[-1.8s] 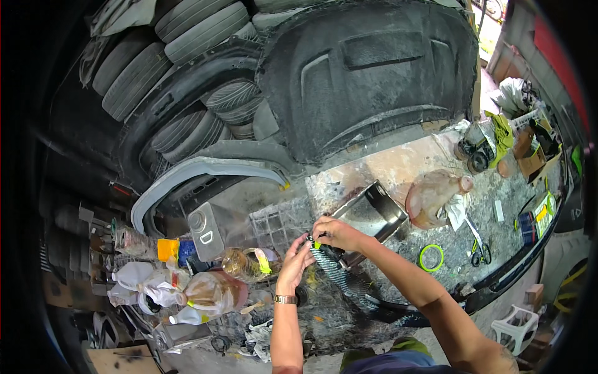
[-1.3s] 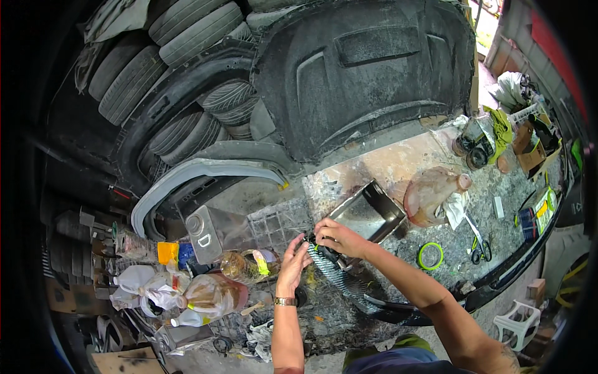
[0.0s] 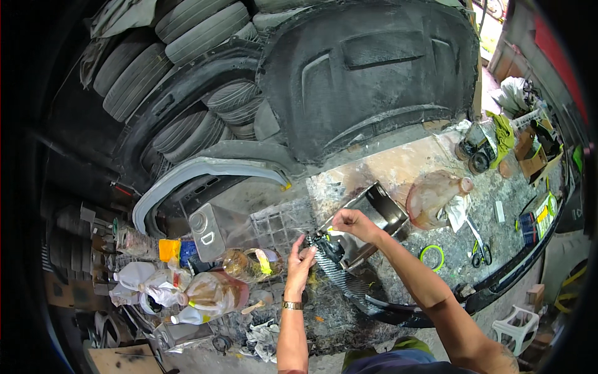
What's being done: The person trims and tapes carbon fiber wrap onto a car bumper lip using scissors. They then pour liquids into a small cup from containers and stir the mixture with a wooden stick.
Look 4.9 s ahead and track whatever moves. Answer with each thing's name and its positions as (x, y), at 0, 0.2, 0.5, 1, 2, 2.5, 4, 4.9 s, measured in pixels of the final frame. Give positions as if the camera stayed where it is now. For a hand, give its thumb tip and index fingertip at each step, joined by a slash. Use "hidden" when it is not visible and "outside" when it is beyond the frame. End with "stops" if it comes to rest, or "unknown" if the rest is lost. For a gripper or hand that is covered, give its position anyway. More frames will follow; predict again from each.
small piece of neon yellow tape: (333, 230) (324, 243) (320, 244) (318, 245) (314, 244) (313, 245) hidden hidden
left hand: (313, 247)/(305, 234) (306, 247)/(304, 236) (309, 247)/(304, 236) (309, 247)/(304, 236) (309, 242)/(304, 233) (307, 244)/(302, 235) (320, 260)/(325, 247) (342, 265)/(325, 253)
right hand: (334, 227)/(331, 222) (326, 239)/(317, 229) (316, 241)/(315, 238) (314, 243)/(315, 241) (317, 243)/(321, 238) (318, 245)/(326, 232) (358, 240)/(365, 244) (358, 241)/(363, 244)

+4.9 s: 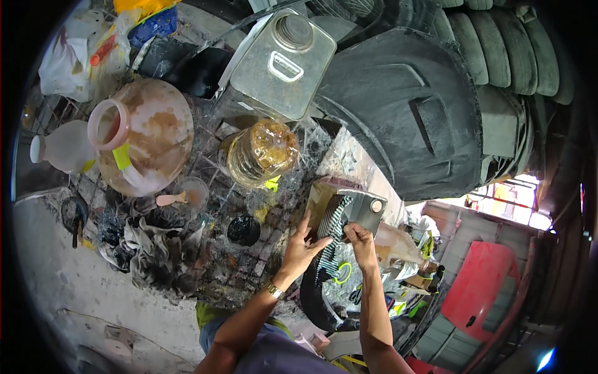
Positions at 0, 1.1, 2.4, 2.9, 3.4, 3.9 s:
left hand: (329, 238)/(309, 206) (316, 254)/(307, 235) (303, 285)/(301, 267) (303, 276)/(303, 265) (311, 275)/(314, 266) (311, 274)/(314, 264)
right hand: (345, 226)/(341, 230) (341, 221)/(336, 226) (347, 218)/(342, 224) (359, 232)/(346, 229) (327, 265)/(330, 261) (324, 268)/(326, 259)

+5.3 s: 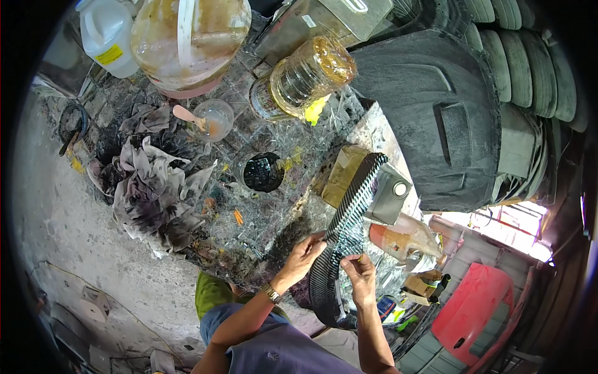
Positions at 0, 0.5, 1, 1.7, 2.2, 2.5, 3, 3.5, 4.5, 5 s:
left hand: (324, 241)/(327, 234) (323, 243)/(328, 229) (324, 226)/(339, 234) (324, 241)/(325, 239) (316, 270)/(310, 247) (296, 245)/(293, 237) (297, 274)/(295, 267) (296, 308)/(289, 301) (266, 303)/(263, 296) (304, 300)/(299, 293)
right hand: (343, 261)/(346, 259) (339, 262)/(351, 250) (336, 262)/(349, 245) (351, 267)/(362, 253) (364, 297)/(377, 283) (383, 315)/(390, 305) (392, 322)/(394, 315) (384, 338)/(383, 333) (293, 334)/(292, 330) (359, 342)/(356, 335)

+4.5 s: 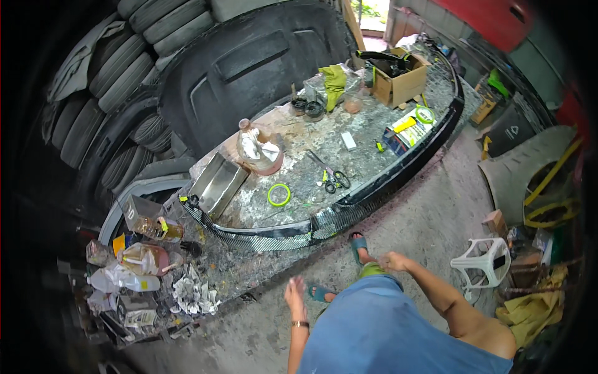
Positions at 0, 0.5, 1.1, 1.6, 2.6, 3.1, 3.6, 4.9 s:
black-handled scissors: (330, 173) (330, 173) (324, 180) (329, 174) (327, 171) (422, 132) (486, 170) (485, 118)
neon green tape roll: (278, 194) (278, 194) (278, 194) (278, 194) (280, 196) (335, 133) (398, 63) hidden
carbon fiber scrap with yellow tape edges: (324, 178) (324, 178) (324, 178) (330, 185) (334, 175) (433, 129) (487, 150) (488, 99)
left hand: (290, 279)/(296, 276) (304, 248)/(310, 246) (335, 323)/(338, 324) (267, 261)/(270, 266) (280, 203)/(279, 200) (333, 125)/(333, 126) (404, 60)/(400, 59) (485, 76)/(483, 80)
right hand: (381, 265)/(379, 262) (368, 209)/(362, 208) (316, 174)/(320, 169) (326, 177)/(323, 170) (332, 173)/(329, 169) (426, 131)/(425, 128) (488, 157)/(486, 155) (486, 104)/(487, 105)

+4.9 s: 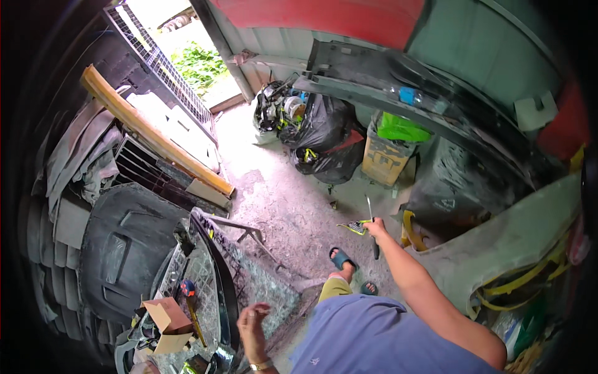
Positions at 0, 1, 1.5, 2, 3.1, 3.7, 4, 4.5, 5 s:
black-handled scissors: (374, 229) (302, 203) (268, 190) (200, 354) outside (193, 373) stops
left hand: (252, 308)/(261, 304) (352, 287)/(354, 290) (415, 302)/(418, 296) (379, 346)/(380, 342) outside outside unknown
right hand: (362, 223)/(364, 222) (274, 117)/(278, 122) (254, 190)/(251, 190) (194, 364)/(188, 360) outside outside outside outside outside

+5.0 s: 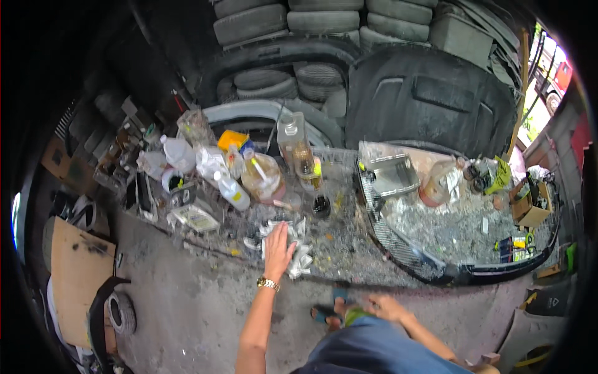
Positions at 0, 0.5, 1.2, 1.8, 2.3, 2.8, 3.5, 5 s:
small amber-stained clear plastic cup: (303, 161) (303, 161) (313, 159) (317, 152) (230, 313) (207, 348) (191, 373) (87, 206)
left hand: (295, 243)/(285, 225) (301, 181)/(301, 157) (316, 169)/(332, 161) (321, 159)/(313, 135) (222, 320)/(215, 317) outside outside (89, 208)/(86, 200)
right hand: (364, 308)/(365, 298) (372, 321)/(376, 316) (367, 312)/(369, 307) (363, 315)/(363, 309) (316, 280)/(315, 276) outside (82, 331)/(86, 338) (60, 200)/(60, 204)

